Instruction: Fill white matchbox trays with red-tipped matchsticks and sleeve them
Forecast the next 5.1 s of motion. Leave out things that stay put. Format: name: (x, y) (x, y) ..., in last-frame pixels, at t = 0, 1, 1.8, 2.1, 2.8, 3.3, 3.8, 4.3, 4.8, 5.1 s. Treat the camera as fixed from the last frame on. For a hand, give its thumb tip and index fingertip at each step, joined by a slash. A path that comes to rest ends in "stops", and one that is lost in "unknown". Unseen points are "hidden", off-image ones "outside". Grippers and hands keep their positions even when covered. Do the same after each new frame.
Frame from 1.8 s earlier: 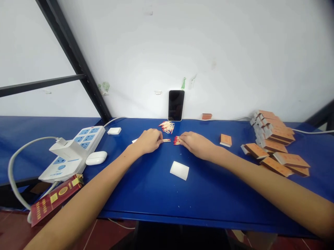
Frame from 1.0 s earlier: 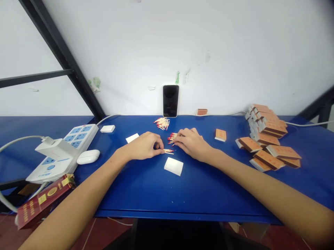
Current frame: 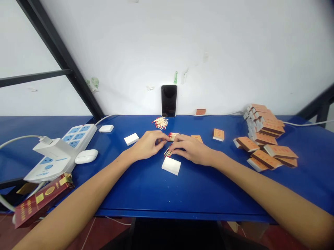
bunch of red-tipped matchsticks: (168, 151) (174, 164) (178, 164) stops
left hand: (166, 142)/(170, 143) (172, 155)/(167, 155) (166, 148)/(166, 151) (167, 150)/(168, 147) (174, 151)/(173, 150) (175, 156)/(173, 157) (177, 152)/(175, 155) (169, 151)/(167, 152) (162, 150)/(165, 153) (159, 148)/(162, 151)
right hand: (173, 152)/(169, 153) (177, 166)/(182, 165) (174, 151)/(173, 153) (173, 148)/(170, 151) (184, 152)/(182, 149) (183, 146)/(181, 148) (179, 147)/(178, 147) (183, 149)/(184, 151) (181, 144)/(181, 145) (181, 150)/(182, 153)

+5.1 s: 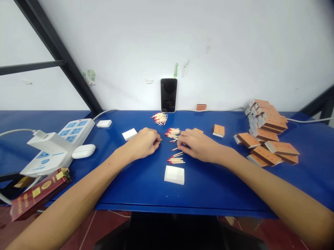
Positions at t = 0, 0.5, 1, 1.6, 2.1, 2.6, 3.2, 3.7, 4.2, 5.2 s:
left hand: (158, 144)/(161, 147) (174, 144)/(175, 146) (170, 137)/(172, 138) (169, 136)/(172, 138) (171, 146)/(173, 148) (171, 139)/(171, 139) (172, 143)/(171, 146) (174, 145)/(173, 147) (170, 142)/(170, 138) (168, 140)/(168, 141)
right hand: (180, 146)/(181, 149) (179, 139)/(179, 141) (181, 148)/(184, 153) (179, 134)/(179, 137) (175, 134)/(178, 137) (177, 144)/(179, 147) (179, 147)/(181, 151) (179, 148)/(181, 152) (179, 145)/(181, 149) (173, 134)/(174, 136)

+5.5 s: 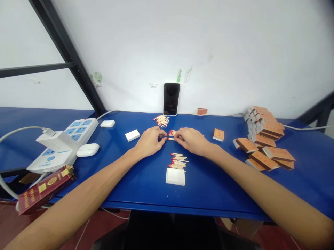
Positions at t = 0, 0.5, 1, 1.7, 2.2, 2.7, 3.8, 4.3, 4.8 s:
left hand: (166, 138)/(167, 138) (167, 137)/(169, 136) (169, 136)/(169, 136) (171, 138)/(174, 136) (170, 139)/(174, 139) (164, 137)/(171, 135) (164, 137)/(170, 135) (165, 137)/(171, 133) (165, 139)/(172, 140)
right hand: (177, 138)/(177, 141) (180, 146)/(180, 148) (177, 136)/(178, 138) (181, 139)/(181, 140) (180, 138)/(181, 141) (181, 137)/(181, 139) (180, 144)/(181, 147) (179, 134)/(179, 136) (182, 143)/(181, 146)

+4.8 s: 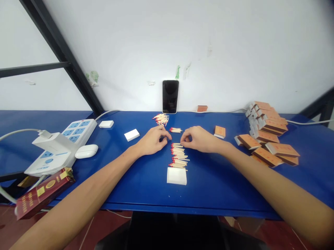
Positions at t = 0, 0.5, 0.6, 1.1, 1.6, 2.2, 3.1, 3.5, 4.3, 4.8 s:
left hand: (165, 138)/(172, 138) (166, 137)/(172, 133) (167, 137)/(173, 133) (166, 139)/(172, 136) (168, 137)/(172, 133) (166, 135)/(171, 132) (168, 137)/(171, 134) (168, 139)/(171, 138) (165, 136)/(171, 132) (174, 155)/(176, 148)
right hand: (182, 142)/(182, 145) (179, 132)/(180, 136) (179, 132)/(180, 135) (180, 140)/(180, 142) (180, 132)/(179, 134) (180, 135)/(177, 134) (182, 133)/(180, 134) (180, 129)/(178, 130) (176, 135)/(178, 138) (178, 167)/(177, 149)

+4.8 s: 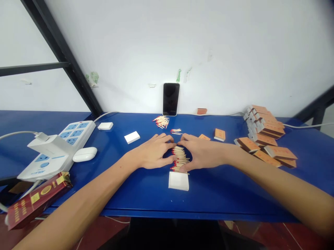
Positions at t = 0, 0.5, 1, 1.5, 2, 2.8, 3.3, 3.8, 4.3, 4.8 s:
white matchbox tray: (178, 181) (178, 181) (178, 181) (178, 181) (178, 181) (182, 180) (183, 179) (185, 180) (184, 180) (182, 180)
bunch of red-tipped matchsticks: (180, 158) (178, 155) (176, 150) (177, 151) (177, 178) (182, 177) stops
left hand: (177, 158)/(178, 151) (181, 166)/(177, 153) (172, 151)/(171, 152) (168, 153)/(172, 155) (171, 180)/(173, 184) (179, 180)/(179, 182) (178, 176)/(181, 176) (178, 183)/(185, 176) (174, 184)/(182, 173) (176, 189)/(185, 167)
right hand: (181, 171)/(179, 152) (178, 161)/(181, 156) (183, 151)/(183, 154) (188, 151)/(184, 155) (195, 181)/(188, 182) (186, 179)/(186, 183) (184, 176)/(185, 176) (188, 176)/(192, 178) (188, 183)/(190, 182) (188, 188)/(190, 183)

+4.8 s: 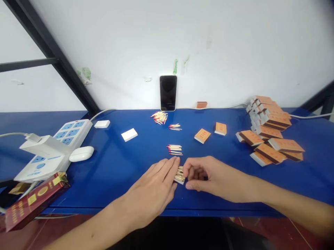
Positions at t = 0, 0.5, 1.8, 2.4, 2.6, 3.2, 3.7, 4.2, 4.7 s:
white matchbox tray: (179, 178) (176, 174) (174, 182) (176, 184) (175, 184) (174, 186) (177, 187) (177, 183) (176, 184)
bunch of red-tipped matchsticks: (180, 174) (176, 171) (174, 181) (175, 182) (175, 182) (174, 184) (177, 186) (177, 183) (176, 184)
left hand: (174, 187)/(183, 164) (172, 181)/(177, 158) (172, 178)/(173, 181) (170, 177)/(175, 178) (170, 177)/(176, 179) (174, 182)/(173, 182) (174, 187)/(180, 192) (171, 185)/(175, 182) (170, 177)/(168, 158)
right hand: (185, 186)/(187, 181) (183, 175)/(178, 170) (179, 178)/(178, 181) (183, 183)/(182, 186) (181, 183)/(182, 184) (179, 185)/(180, 186) (179, 192)/(180, 192) (182, 160)/(173, 155) (194, 153)/(191, 159)

